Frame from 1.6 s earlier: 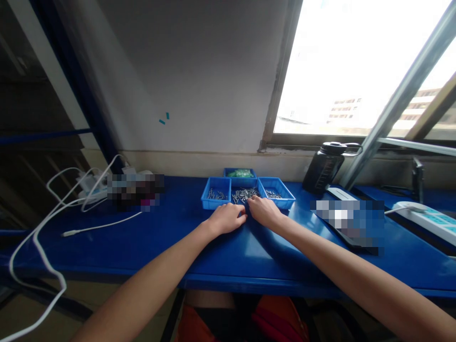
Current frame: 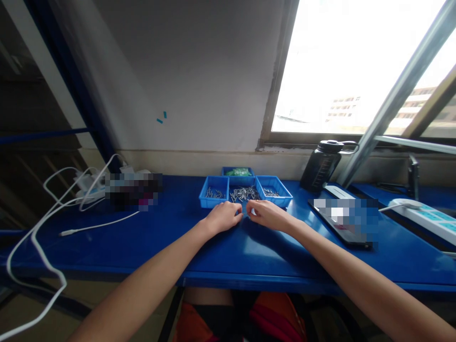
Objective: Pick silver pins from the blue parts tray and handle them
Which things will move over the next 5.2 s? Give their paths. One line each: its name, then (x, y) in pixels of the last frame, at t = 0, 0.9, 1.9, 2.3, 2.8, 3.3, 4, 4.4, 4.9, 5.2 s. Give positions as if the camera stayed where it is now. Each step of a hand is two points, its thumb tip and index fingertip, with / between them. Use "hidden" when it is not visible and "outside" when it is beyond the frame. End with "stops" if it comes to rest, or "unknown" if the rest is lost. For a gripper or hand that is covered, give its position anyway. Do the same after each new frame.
left hand: (244, 215)/(241, 216) (248, 210)/(249, 209) (249, 213)/(246, 214) (246, 213)/(245, 214) (245, 212)/(244, 213) (245, 213)/(243, 212) (249, 209)/(248, 210) (252, 210)/(252, 210) (250, 214)/(247, 216) (247, 212)/(245, 215)
right hand: (254, 215)/(249, 215) (251, 209)/(248, 212) (256, 211)/(254, 215) (257, 209)/(256, 214) (257, 212)/(257, 215) (257, 213)/(257, 215) (256, 208)/(256, 216) (252, 212)/(253, 220) (254, 213)/(253, 216) (257, 209)/(258, 214)

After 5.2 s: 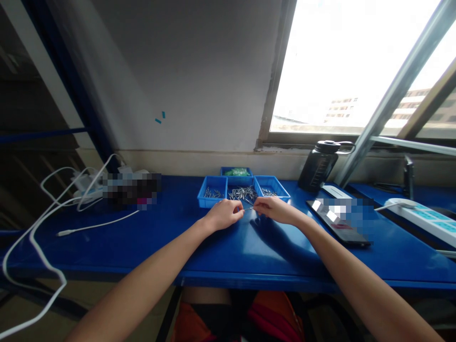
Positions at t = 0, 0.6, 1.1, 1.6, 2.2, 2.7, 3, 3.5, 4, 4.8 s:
silver pin: (249, 209) (248, 209) (248, 208) (248, 210) (248, 209) (248, 210) (248, 209) (248, 205) (272, 191) hidden
right hand: (255, 208)/(256, 213) (255, 212)/(255, 214) (253, 209)/(256, 216) (254, 212)/(254, 214) (254, 208)/(255, 217) (254, 212)/(254, 212) (254, 211)/(254, 212) (255, 204)/(257, 213) (275, 191)/(277, 192) (253, 207)/(251, 207)

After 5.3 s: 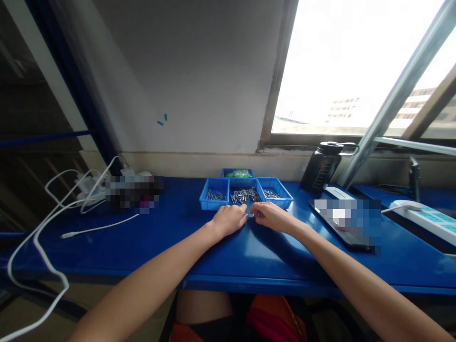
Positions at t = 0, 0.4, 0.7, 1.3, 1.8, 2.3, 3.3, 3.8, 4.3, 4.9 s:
right hand: (259, 217)/(252, 215) (257, 214)/(255, 214) (257, 210)/(256, 215) (253, 213)/(253, 218) (256, 211)/(254, 217) (258, 212)/(257, 214) (259, 213)/(258, 215) (260, 205)/(259, 214) (256, 208)/(258, 217) (255, 212)/(254, 213)

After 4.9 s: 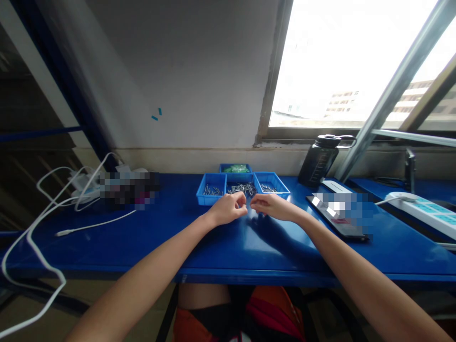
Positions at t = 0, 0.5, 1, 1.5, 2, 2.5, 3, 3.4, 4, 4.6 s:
right hand: (252, 207)/(251, 208) (255, 202)/(255, 209) (255, 205)/(255, 208) (254, 200)/(258, 208) (250, 202)/(254, 209) (250, 204)/(249, 206) (254, 200)/(255, 207) (255, 200)/(253, 203) (256, 204)/(255, 206) (257, 198)/(256, 207)

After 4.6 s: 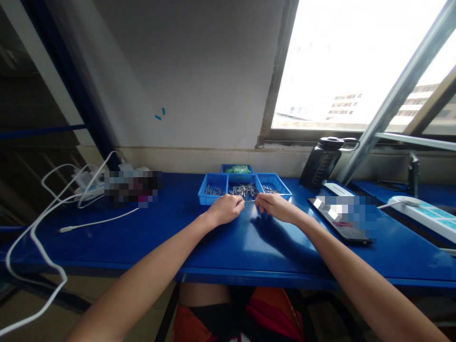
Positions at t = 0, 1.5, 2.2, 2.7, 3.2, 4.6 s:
silver pin: (250, 200) (267, 184) hidden hidden hidden hidden
left hand: (245, 202)/(243, 209) (245, 208)/(241, 212) (241, 210)/(239, 206) (241, 210)/(239, 206) (241, 210)/(239, 207) (250, 205)/(250, 203)
right hand: (258, 199)/(257, 208) (271, 185)/(271, 188) (259, 204)/(260, 206) (257, 205)/(260, 207) (259, 205)/(260, 208) (252, 208)/(251, 212)

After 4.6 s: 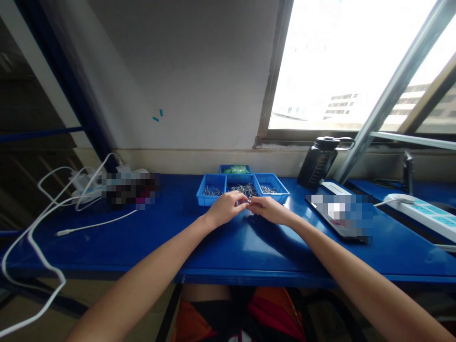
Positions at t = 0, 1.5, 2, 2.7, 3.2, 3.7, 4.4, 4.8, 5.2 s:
left hand: (248, 205)/(248, 204) (247, 206)/(247, 207) (243, 210)/(243, 212) (247, 204)/(248, 204) (247, 207)/(247, 204) (246, 207)/(244, 207) (248, 206)/(248, 206) (249, 209)/(253, 203) (243, 201)/(244, 201)
right hand: (250, 208)/(250, 212) (250, 212)/(249, 215) (252, 204)/(251, 206) (250, 205)/(249, 208) (250, 204)/(248, 206) (251, 205)/(249, 207) (249, 209)/(247, 214) (250, 208)/(249, 213) (253, 200)/(252, 203)

